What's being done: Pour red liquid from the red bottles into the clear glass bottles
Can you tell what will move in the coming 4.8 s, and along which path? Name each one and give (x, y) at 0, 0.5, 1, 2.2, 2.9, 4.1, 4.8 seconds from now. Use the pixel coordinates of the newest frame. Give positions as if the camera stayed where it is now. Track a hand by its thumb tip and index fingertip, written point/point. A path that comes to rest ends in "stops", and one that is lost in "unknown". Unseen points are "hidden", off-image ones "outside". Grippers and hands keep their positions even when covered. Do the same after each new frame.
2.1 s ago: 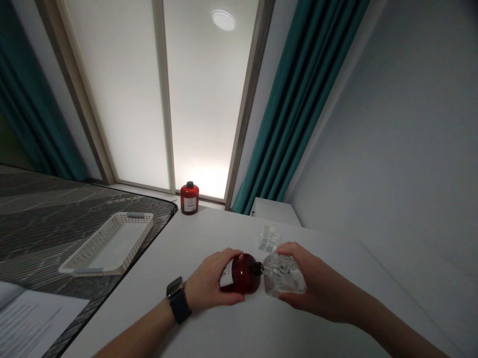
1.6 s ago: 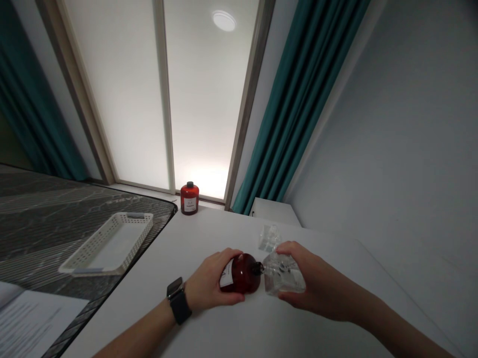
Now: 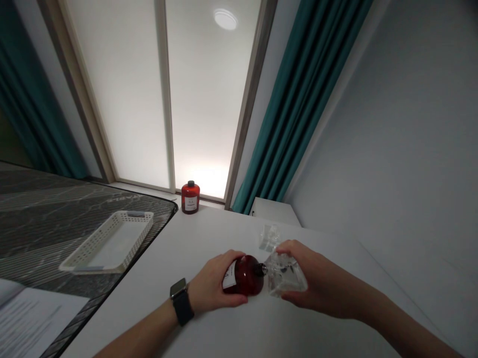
uncapped dark red bottle: (244, 275) (245, 276) (246, 279) (247, 282) stops
clear square glass bottle: (285, 274) (286, 275) (288, 278) (290, 281) stops
left hand: (246, 301)/(247, 259) (247, 302)/(248, 260) (248, 306)/(250, 264) (249, 310)/(251, 267) (249, 312)/(251, 268) (251, 315)/(252, 270) (252, 316)/(252, 271)
right hand: (287, 295)/(273, 256) (288, 297)/(274, 259) (289, 299)/(275, 261) (294, 304)/(276, 265) stops

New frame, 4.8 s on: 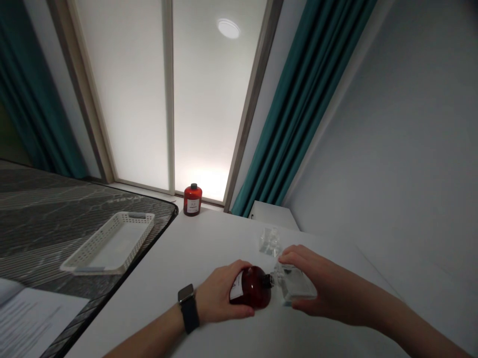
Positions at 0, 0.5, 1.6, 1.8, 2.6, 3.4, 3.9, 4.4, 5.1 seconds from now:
clear square glass bottle: (294, 283) (297, 285) (298, 287) (299, 287) (297, 285) (295, 283) (294, 281) (293, 281) (289, 272)
left hand: (255, 316)/(255, 273) (255, 317)/(255, 272) (255, 320)/(257, 275) (255, 320)/(258, 274) (254, 317)/(256, 273) (253, 315)/(254, 270) (253, 314)/(254, 271) (252, 315)/(253, 270) (257, 305)/(257, 266)
right hand: (298, 306)/(278, 269) (299, 308)/(279, 268) (305, 314)/(280, 272) (305, 314)/(280, 273) (303, 309)/(276, 266) (301, 309)/(275, 263) (300, 309)/(272, 263) (299, 307)/(272, 263) (287, 292)/(273, 253)

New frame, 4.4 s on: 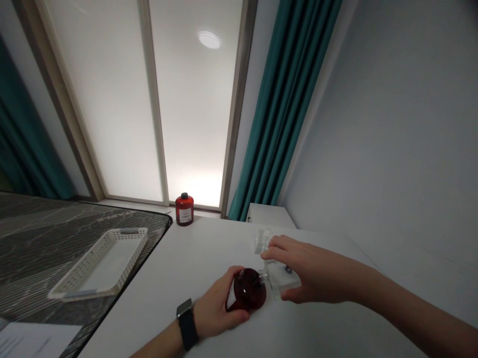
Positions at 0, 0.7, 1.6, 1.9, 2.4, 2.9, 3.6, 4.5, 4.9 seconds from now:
uncapped dark red bottle: (248, 290) (247, 283) (249, 288) (249, 288) (246, 286) (258, 280) stops
clear square glass bottle: (282, 277) (278, 270) (269, 235) (251, 234) (225, 237) (231, 248) (235, 250) (237, 249) (240, 249)
left hand: (247, 318)/(247, 272) (252, 307)/(250, 268) (246, 275)/(238, 236) (251, 253)/(241, 216) (221, 251)/(220, 216) (226, 261)/(236, 224) (231, 264)/(242, 231) (231, 262)/(250, 236) (232, 260)/(253, 238)
right hand: (288, 303)/(261, 263) (278, 290)/(262, 253) (270, 243)/(273, 216) (252, 245)/(258, 214) (245, 305)/(250, 258) (254, 289)/(257, 253) (253, 295)/(257, 257) stops

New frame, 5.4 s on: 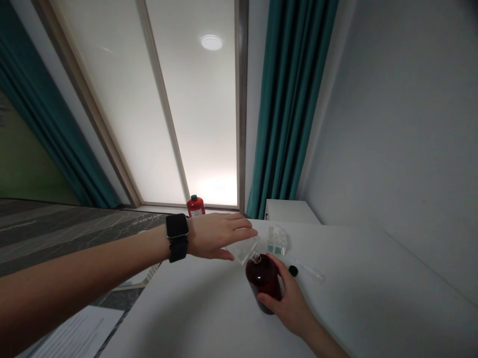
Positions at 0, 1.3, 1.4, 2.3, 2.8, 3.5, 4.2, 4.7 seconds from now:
clear square glass bottle: (244, 248) (252, 250) (252, 250) (256, 250) (257, 249) (260, 250) stops
left hand: (231, 258)/(257, 236) (233, 258)/(260, 238) (233, 258)/(259, 237) (236, 254)/(264, 239) (239, 250)/(266, 240) (243, 246)/(269, 241) (251, 242)/(273, 244) (253, 241)/(273, 244)

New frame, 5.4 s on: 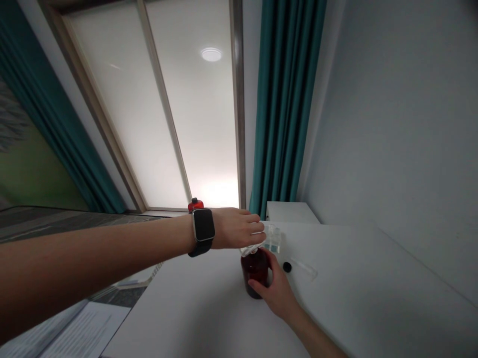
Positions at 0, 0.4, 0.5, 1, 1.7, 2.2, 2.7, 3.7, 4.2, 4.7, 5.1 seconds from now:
left hand: (248, 236)/(262, 239) (247, 236)/(262, 240) (246, 236)/(262, 240) (251, 237)/(261, 242) (259, 238)/(261, 241) (257, 238)/(260, 243) (255, 237)/(260, 241) unknown

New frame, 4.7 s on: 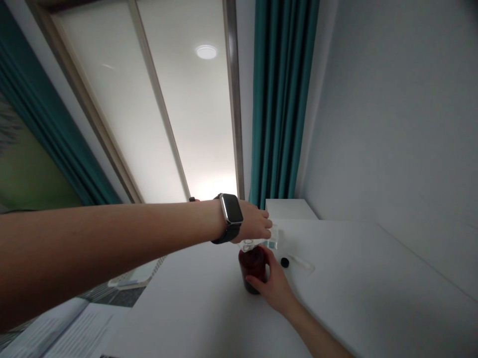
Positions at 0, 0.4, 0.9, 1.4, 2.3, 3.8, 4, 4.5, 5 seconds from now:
left hand: (245, 233)/(261, 240) (243, 236)/(264, 238) (239, 238)/(263, 227) (239, 238)/(267, 227) (235, 239)/(256, 228) (240, 239)/(264, 231) (243, 236)/(264, 230) (257, 228)/(265, 231) (239, 238)/(265, 231)

